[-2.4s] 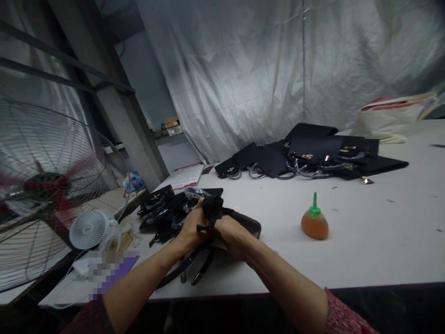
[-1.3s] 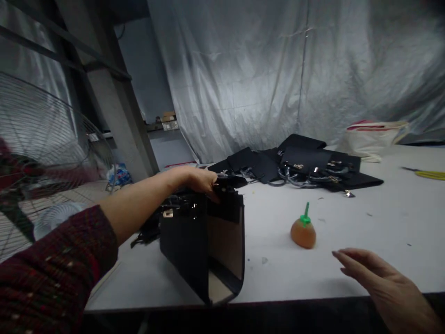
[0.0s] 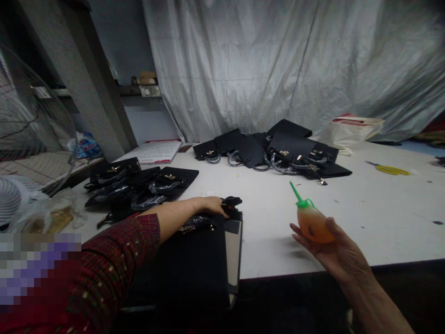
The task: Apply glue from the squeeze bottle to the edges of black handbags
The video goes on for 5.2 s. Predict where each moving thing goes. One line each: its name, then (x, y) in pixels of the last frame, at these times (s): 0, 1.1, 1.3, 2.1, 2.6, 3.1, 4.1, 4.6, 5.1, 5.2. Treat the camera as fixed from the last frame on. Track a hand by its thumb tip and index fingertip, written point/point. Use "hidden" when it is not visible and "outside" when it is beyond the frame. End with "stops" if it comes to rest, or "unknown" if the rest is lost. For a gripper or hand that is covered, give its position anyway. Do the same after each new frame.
amber glue squeeze bottle with green nozzle: (314, 223) (279, 224) (279, 223) (274, 217) (271, 216) (271, 216) (272, 217) (272, 217) (275, 225) (275, 223)
right hand: (325, 214)/(311, 213) (270, 232)/(277, 206) (269, 229)/(278, 213) (265, 217)/(274, 206) (264, 217)/(271, 205) (265, 216)/(271, 205) (264, 217)/(271, 206) (263, 216)/(270, 206) (267, 225)/(273, 214) (267, 224)/(274, 212)

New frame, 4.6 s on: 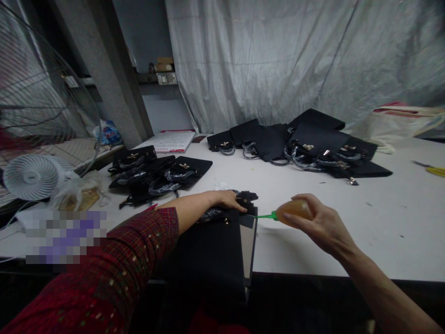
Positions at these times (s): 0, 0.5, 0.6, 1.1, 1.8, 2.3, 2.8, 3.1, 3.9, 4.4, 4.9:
amber glue squeeze bottle with green nozzle: (293, 212) (296, 222) (296, 219) (294, 228) (296, 236) (294, 231) (299, 245) (300, 249) (301, 253) (301, 255) (310, 281)
right hand: (282, 211)/(290, 201) (286, 220)/(292, 210) (286, 219)/(294, 208) (282, 228)/(287, 214) (285, 234)/(288, 219) (286, 233)/(292, 218) (288, 247)/(293, 229) (291, 252)/(295, 234) (290, 255)/(295, 238) (291, 255)/(295, 238) (295, 278)/(299, 255)

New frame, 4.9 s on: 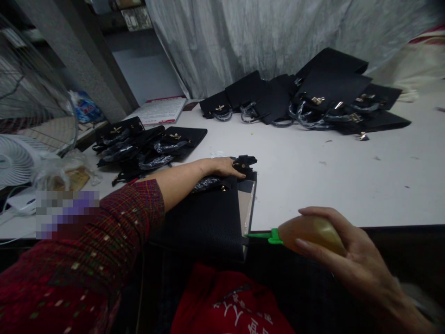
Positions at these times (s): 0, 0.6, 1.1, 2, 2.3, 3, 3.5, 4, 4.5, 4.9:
black handbag with open sides: (207, 212) (205, 200) (220, 186) (217, 192) (215, 192) (216, 189) (218, 193) (216, 196) (217, 199) (215, 202)
amber glue squeeze bottle with green nozzle: (308, 237) (304, 222) (309, 208) (305, 218) (302, 217) (299, 213) (303, 212) (302, 216) (300, 222) (299, 218)
left hand: (246, 179)/(239, 174) (246, 163)/(243, 160) (258, 149)/(246, 145) (237, 159)/(227, 158) (238, 161)/(226, 160) (241, 157)/(227, 155) (243, 157)/(227, 154) (241, 160)/(225, 157) (240, 163)/(224, 159) (238, 165)/(225, 163)
right hand: (293, 235)/(298, 214) (291, 224)/(296, 204) (299, 208)/(308, 190) (294, 218)/(303, 201) (291, 218)/(302, 199) (293, 214)/(301, 198) (293, 213)/(303, 197) (295, 213)/(302, 202) (292, 218)/(299, 206) (295, 215)/(303, 205)

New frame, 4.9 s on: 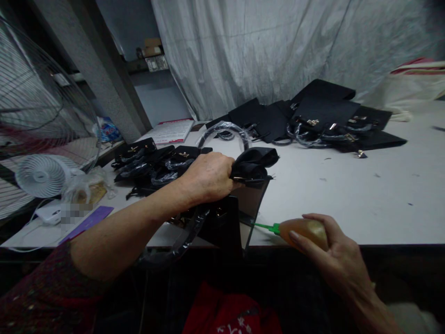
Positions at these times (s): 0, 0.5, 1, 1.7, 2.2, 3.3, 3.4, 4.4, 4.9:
black handbag with open sides: (221, 214) (219, 217) (220, 219) (218, 221) (214, 237) (216, 248) stops
amber glue squeeze bottle with green nozzle: (301, 233) (300, 240) (304, 241) (303, 248) (302, 257) (302, 266) (301, 260) stops
left hand: (240, 182)/(229, 179) (237, 186)/(227, 185) (238, 188)/(229, 186) (226, 196)/(220, 198) (223, 225)/(216, 226) unknown
right hand: (296, 229)/(304, 220) (294, 238)/(301, 226) (293, 236)/(299, 224) (296, 245)/(302, 232) (294, 252)/(299, 238) (293, 260)/(300, 242) (294, 258)/(301, 240) (296, 257)/(301, 244) (297, 254)/(300, 244)

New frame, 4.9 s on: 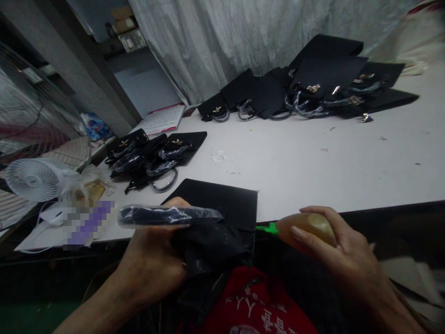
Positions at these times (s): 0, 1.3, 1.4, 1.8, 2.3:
amber glue squeeze bottle with green nozzle: (304, 231) (313, 242) (312, 240) (312, 244) (312, 250)
left hand: (203, 247)/(208, 236) (191, 242)/(195, 241) (191, 243)/(195, 241) (189, 237)/(198, 240) (191, 244)/(198, 241)
right hand: (296, 226)/(299, 216) (298, 234)/(304, 219) (298, 235)/(303, 219) (295, 237)/(299, 221) (294, 242)/(297, 227)

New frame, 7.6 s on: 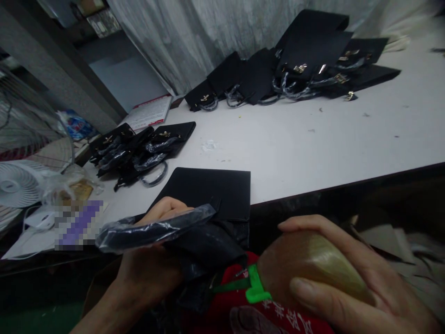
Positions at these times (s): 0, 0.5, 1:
black handbag with open sides: (202, 225) (178, 176) (186, 150)
amber glue squeeze bottle with green nozzle: (309, 274) (356, 206) (388, 159)
left hand: (193, 237)/(198, 233) (159, 170)/(148, 159) (194, 134)/(205, 142)

